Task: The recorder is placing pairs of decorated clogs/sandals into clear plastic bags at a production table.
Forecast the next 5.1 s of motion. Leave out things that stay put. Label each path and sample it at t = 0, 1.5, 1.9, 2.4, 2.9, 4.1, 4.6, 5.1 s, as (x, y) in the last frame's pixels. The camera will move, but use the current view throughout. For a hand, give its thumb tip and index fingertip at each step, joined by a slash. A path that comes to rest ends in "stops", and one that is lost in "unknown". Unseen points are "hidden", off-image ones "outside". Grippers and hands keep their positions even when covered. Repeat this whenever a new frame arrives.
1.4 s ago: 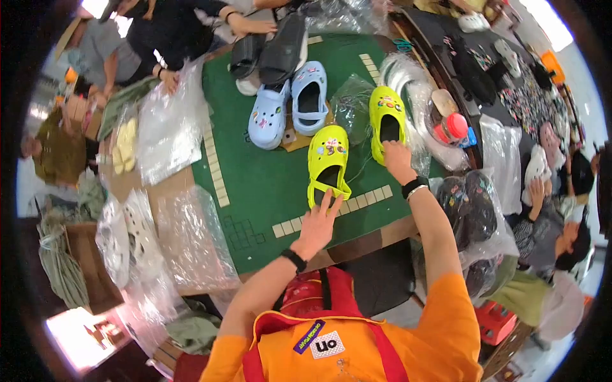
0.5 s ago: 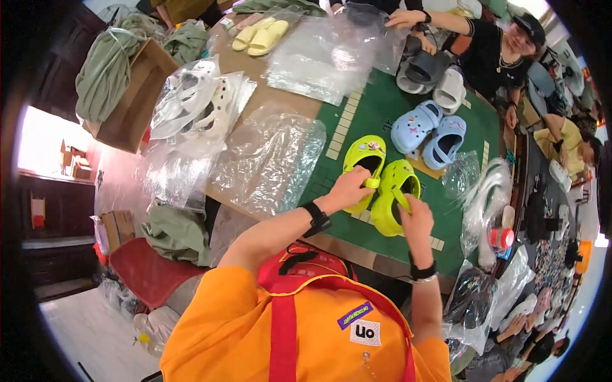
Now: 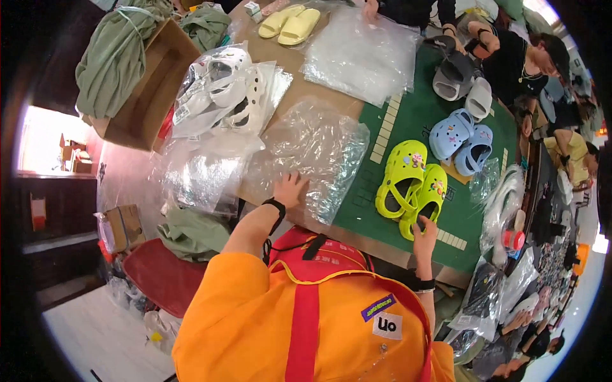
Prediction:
lime green clog with charms: (402, 178) (402, 178) (404, 171) (395, 172) (393, 170) (386, 165) (370, 155) (391, 164)
lime green clog with charms: (426, 201) (427, 204) (427, 204) (427, 204) (427, 204) (391, 189) (334, 148) (337, 144)
clear plastic bag: (311, 158) (485, 236) (481, 275) (474, 279) (477, 262) (477, 230) (459, 199) (444, 201)
left hand: (301, 199)/(307, 180) (441, 163)/(451, 153) (396, 201)/(397, 195) (405, 192)/(398, 172) (399, 178)/(394, 173) (369, 176)/(375, 169) (397, 196)/(404, 192) (388, 206)/(395, 203)
right hand: (415, 225)/(422, 217) (523, 261)/(530, 249) (503, 297)/(512, 284) (491, 281)/(504, 272) (498, 266)/(512, 258) (505, 242)/(524, 233) (493, 208)/(518, 193) (470, 210)/(489, 183)

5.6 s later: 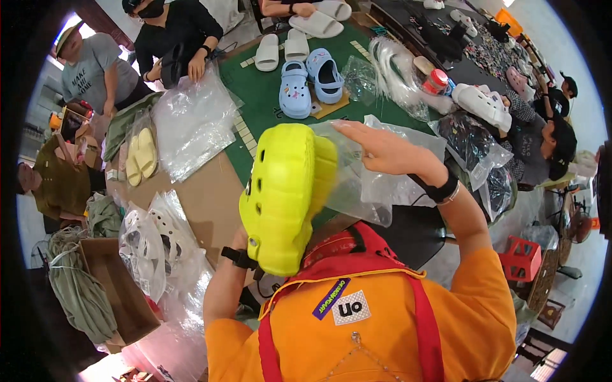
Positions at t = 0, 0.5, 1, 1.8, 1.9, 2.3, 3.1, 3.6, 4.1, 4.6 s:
lime green clog with charms: (320, 177) (225, 208) (236, 218) (236, 218) (236, 218) (236, 218) (227, 217) (197, 230) (216, 218) (242, 201)
lime green clog with charms: (280, 196) (255, 201) (259, 212) (259, 212) (259, 212) (259, 212) (259, 212) (214, 227) (263, 219) (280, 199)
clear plastic bag: (352, 177) (343, 134) (334, 151) (333, 146) (322, 147) (282, 143) (268, 169) (258, 141) (249, 163) (281, 151)
left hand: (273, 197)/(283, 185) (242, 208)/(236, 209) (298, 176)/(295, 164) (266, 137)/(279, 124) (273, 144)/(284, 134) (221, 152)/(220, 132) (249, 220)/(235, 219) (217, 247)/(211, 240) (246, 215)/(248, 199) (266, 211)/(259, 206)
right hand: (370, 157)/(338, 124) (390, 125)/(387, 85) (338, 147)/(329, 105) (357, 144)/(347, 128) (347, 146)/(332, 126) (348, 148)/(324, 120) (314, 148)/(292, 130) (312, 119)/(298, 81) (304, 167)/(268, 143) (306, 200)/(263, 195)

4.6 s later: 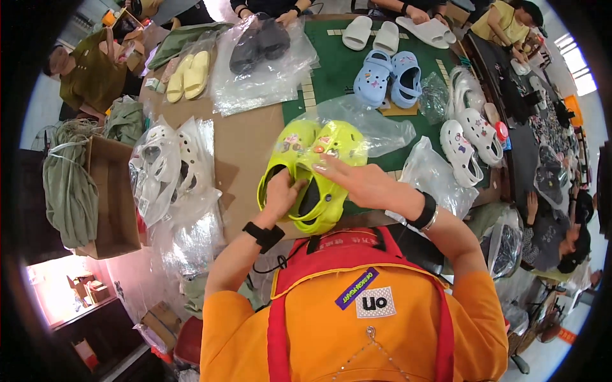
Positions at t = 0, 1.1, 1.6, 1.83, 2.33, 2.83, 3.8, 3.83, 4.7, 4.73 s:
lime green clog with charms: (286, 162) (270, 171) (268, 170) (259, 168) (278, 159) (281, 147) (277, 152) (277, 152) (294, 157) (293, 157)
lime green clog with charms: (328, 177) (310, 164) (306, 162) (296, 156) (314, 150) (317, 149) (317, 149) (317, 149) (346, 157) (346, 158)
clear plastic bag: (352, 132) (308, 166) (305, 168) (300, 164) (301, 164) (305, 163) (298, 167) (297, 167) (322, 149) (321, 149)
left hand: (304, 181)/(298, 173) (293, 187)/(289, 187) (286, 175)/(285, 171) (283, 171)/(274, 170) (303, 162)/(294, 158) (294, 148)/(290, 153) (257, 208)/(239, 193) (258, 207)/(243, 192) (229, 148)/(234, 145) (227, 146)/(234, 144)
right hand: (354, 188)/(318, 167) (329, 245)/(303, 248) (345, 233)/(310, 232) (371, 201)/(353, 188) (363, 194)/(359, 187) (365, 199)/(363, 195) (345, 209)/(344, 186) (346, 207)/(345, 185) (388, 135)/(381, 130) (386, 136)/(380, 132)

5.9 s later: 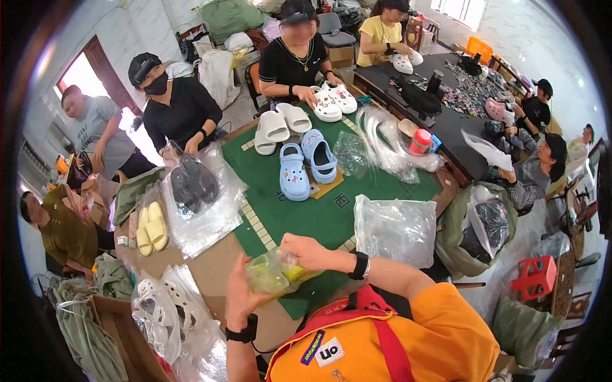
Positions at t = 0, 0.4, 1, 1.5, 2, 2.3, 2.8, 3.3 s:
lime green clog with charms: (266, 276) (273, 284) (304, 286) (385, 276) (407, 282) (433, 299) (423, 285) (439, 304)
lime green clog with charms: (298, 267) (302, 267) (345, 298) (417, 287) (447, 290) (450, 289) (443, 286) (460, 302)
clear plastic bag: (275, 270) (280, 276) (327, 292) (404, 286) (436, 292) (449, 288) (444, 285) (462, 305)
left hand: (267, 283)/(244, 256) (269, 282)/(271, 273) (312, 290)/(320, 283) (395, 296)/(404, 262) (431, 296)/(439, 282) (435, 291)/(440, 282) (434, 272)/(436, 268) (458, 292)/(457, 287)
right hand: (287, 261)/(280, 254) (285, 271)/(279, 265) (334, 296)/(328, 277) (406, 286)/(407, 276) (441, 294)/(440, 287) (461, 290)/(471, 273) (468, 302)/(468, 297) (497, 310)/(496, 304)

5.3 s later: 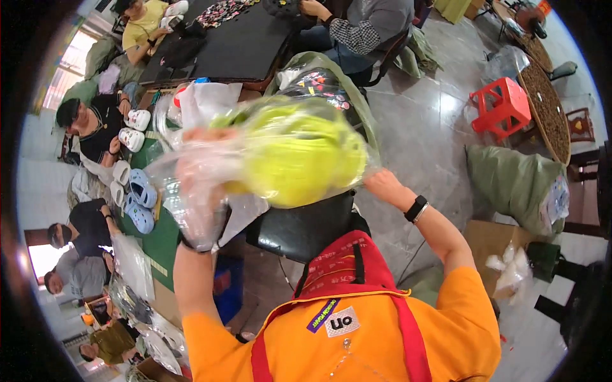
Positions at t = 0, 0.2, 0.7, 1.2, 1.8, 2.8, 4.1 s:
lime green clog with charms: (296, 172) (350, 142) (321, 158) (340, 143) (326, 139) (324, 133) (324, 133)
lime green clog with charms: (292, 134) (327, 92) (329, 110) (357, 104) (351, 103) (355, 116) (355, 116)
clear plastic bag: (277, 158) (333, 127) (321, 132) (346, 121) (338, 120) stops
left hand: (230, 151)/(230, 135) (304, 129)/(324, 124) (273, 137)/(286, 134) (327, 107)/(339, 99) (325, 96)/(337, 86) (256, 158)/(255, 151) (241, 295)/(240, 290)
right hand: (367, 187)/(367, 185) (366, 185)/(367, 185) (376, 149)/(380, 148) (389, 137)/(389, 140) (382, 121)/(387, 129) (382, 127)/(385, 122) (304, 241)/(302, 235)

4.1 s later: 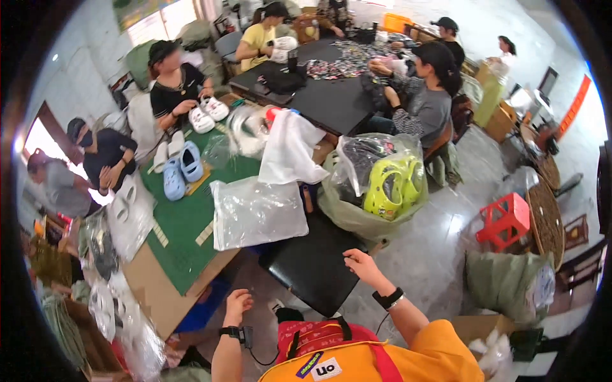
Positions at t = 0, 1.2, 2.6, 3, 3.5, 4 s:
clear zip-top plastic bag: (258, 212) (244, 201) (210, 193) (196, 143) stops
frosted white plastic bag: (290, 151) (290, 151) (278, 158) (235, 138) (188, 163) (202, 185)
left hand: (247, 296)/(248, 292) (233, 240)/(221, 235) (194, 246)/(195, 243) (197, 200)/(195, 196) (168, 186)/(169, 175) (182, 229)/(192, 225)
right hand: (346, 260)/(345, 255) (289, 214)/(297, 207) (299, 178)/(302, 181) (238, 155)/(242, 155) (219, 195)/(224, 202) (269, 150)/(254, 153)

